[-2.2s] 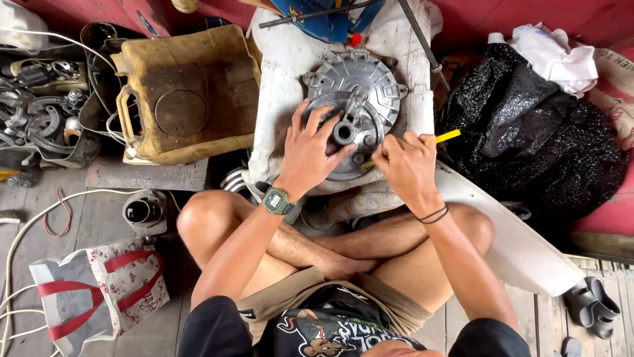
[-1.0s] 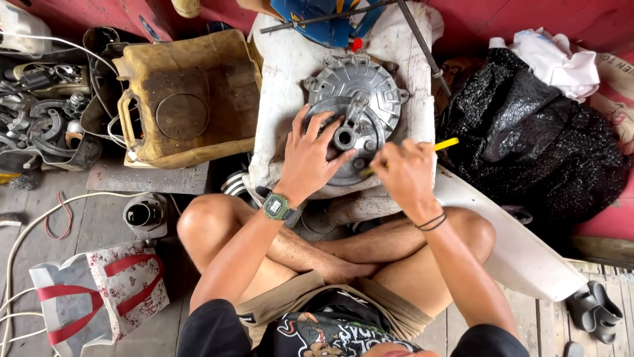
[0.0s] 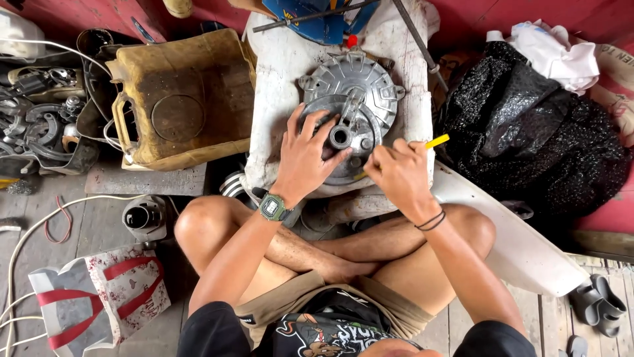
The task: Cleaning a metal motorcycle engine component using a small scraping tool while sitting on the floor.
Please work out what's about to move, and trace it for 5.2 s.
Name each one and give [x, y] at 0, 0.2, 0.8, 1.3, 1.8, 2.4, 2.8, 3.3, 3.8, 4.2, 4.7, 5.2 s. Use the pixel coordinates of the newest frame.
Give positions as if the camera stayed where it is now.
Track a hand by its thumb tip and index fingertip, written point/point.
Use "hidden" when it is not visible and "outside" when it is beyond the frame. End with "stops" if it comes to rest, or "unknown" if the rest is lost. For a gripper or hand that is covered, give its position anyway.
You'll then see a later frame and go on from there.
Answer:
yellow-handled small brush: [402, 157] [425, 144] [425, 137] [405, 162] [426, 135] [422, 133] [427, 133] [405, 167] [383, 178] [390, 160] [384, 174] [384, 179]
right hand: [370, 155]/[379, 166] [389, 141]/[398, 149] [393, 132]/[401, 144] [372, 159]/[381, 171] [387, 132]/[398, 140] [391, 130]/[402, 140] [395, 127]/[404, 137] [405, 167]/[403, 166] [384, 179]/[377, 171] [388, 158]/[390, 150] [383, 183]/[384, 161] [382, 179]/[382, 165]

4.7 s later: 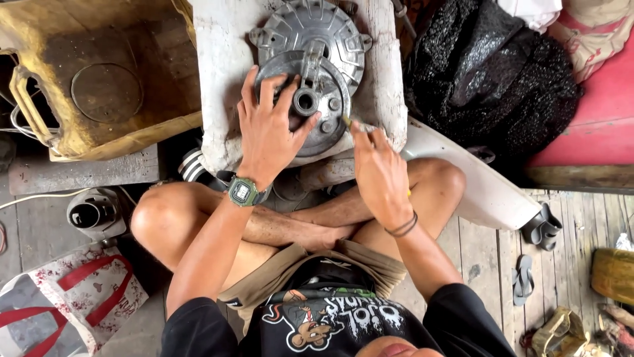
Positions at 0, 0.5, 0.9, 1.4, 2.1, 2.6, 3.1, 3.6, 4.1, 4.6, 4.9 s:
yellow-handled small brush: [359, 133] [358, 138] [358, 133] [356, 119] [354, 115] [351, 124] [366, 144] [386, 138] [378, 145] [387, 140] [376, 136]
right hand: [358, 142]/[357, 118] [357, 139]/[356, 123] [359, 139]/[356, 121] [357, 131]/[352, 108] [351, 132]/[353, 107] [353, 143]/[347, 120] [368, 161]/[368, 125] [388, 155]/[390, 142] [386, 163]/[381, 139] [396, 160]/[393, 138] [386, 157]/[381, 134]

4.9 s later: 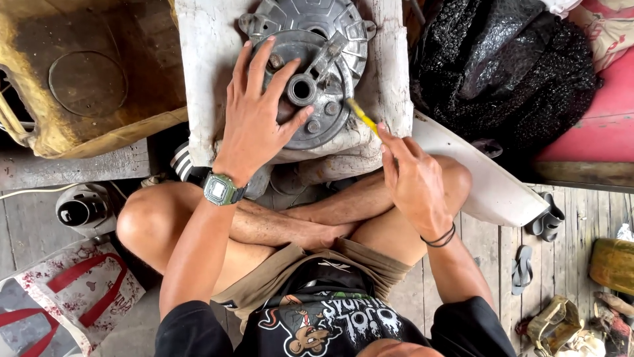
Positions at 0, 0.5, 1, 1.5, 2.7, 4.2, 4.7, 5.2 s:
yellow-handled small brush: [375, 128] [354, 158] [354, 158] [353, 158] [348, 153] [367, 138] [362, 142] [350, 150]
right hand: [386, 150]/[381, 126] [367, 174]/[362, 153] [368, 173]/[365, 156] [365, 173]/[362, 151] [362, 169]/[358, 141] [378, 154]/[374, 135] [374, 156]/[369, 139] [364, 162]/[360, 146]

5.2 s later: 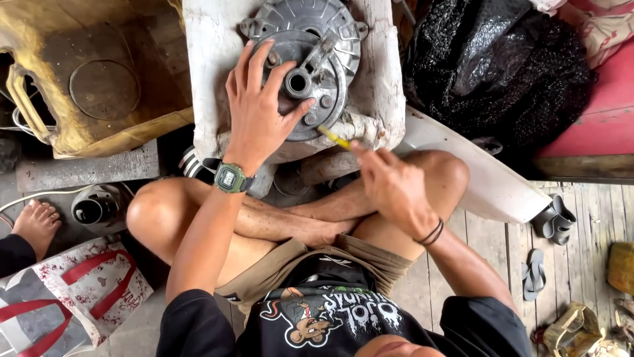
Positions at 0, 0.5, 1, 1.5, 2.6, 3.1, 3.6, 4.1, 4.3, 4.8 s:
yellow-handled small brush: [350, 147] [345, 150] [345, 154] [352, 147] [355, 137] [361, 125] [358, 120] [361, 124] stops
left hand: [317, 99]/[293, 65] [319, 93]/[296, 67] [314, 103]/[308, 70] [308, 109]/[308, 78] [317, 105]/[291, 37] [311, 102]/[291, 37] stops
right hand: [364, 158]/[360, 143] [360, 164]/[353, 145] [361, 171]/[354, 148] [366, 162]/[363, 144] [365, 152]/[363, 138] [371, 143]/[370, 132] [369, 137]/[365, 118] [372, 142]/[367, 120] [365, 142]/[363, 130] [368, 142]/[364, 128]

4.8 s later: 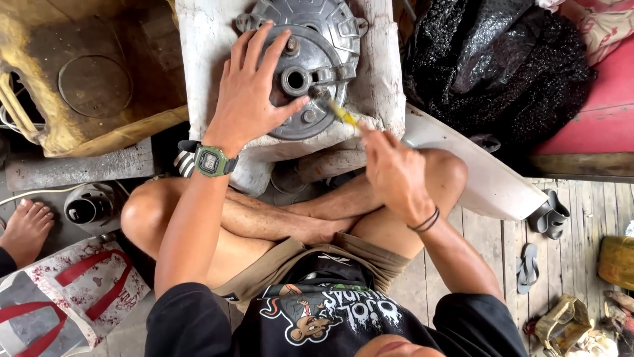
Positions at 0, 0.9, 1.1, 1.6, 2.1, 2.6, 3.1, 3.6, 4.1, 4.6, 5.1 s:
yellow-handled small brush: [356, 123] [357, 123] [365, 119] [357, 122] [359, 122] [363, 112] [359, 125] [358, 120] [361, 115] [359, 125] [362, 118]
right hand: [367, 139]/[363, 125] [369, 143]/[365, 123] [376, 136]/[373, 112] [369, 135]/[368, 122] [368, 140]/[367, 119] [373, 133]/[371, 108] [371, 143]/[367, 123] [369, 141]/[368, 118] [373, 136]/[368, 113] [371, 146]/[364, 126] [369, 137]/[368, 115]

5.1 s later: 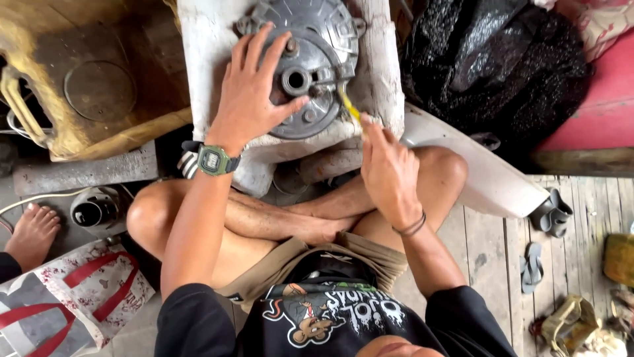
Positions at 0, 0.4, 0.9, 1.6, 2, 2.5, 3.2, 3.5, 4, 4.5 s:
yellow-handled small brush: [360, 117] [355, 128] [358, 121] [357, 115] [358, 117] [352, 134] [348, 135] [345, 135] [359, 114] [352, 122]
right hand: [367, 135]/[366, 114] [365, 147]/[363, 128] [368, 140]/[365, 121] [366, 139]/[363, 117] [368, 137]/[366, 116] [363, 148]/[359, 135] [358, 151]/[355, 135] [357, 154]/[353, 137] [367, 129]/[367, 114] [363, 139]/[360, 125]

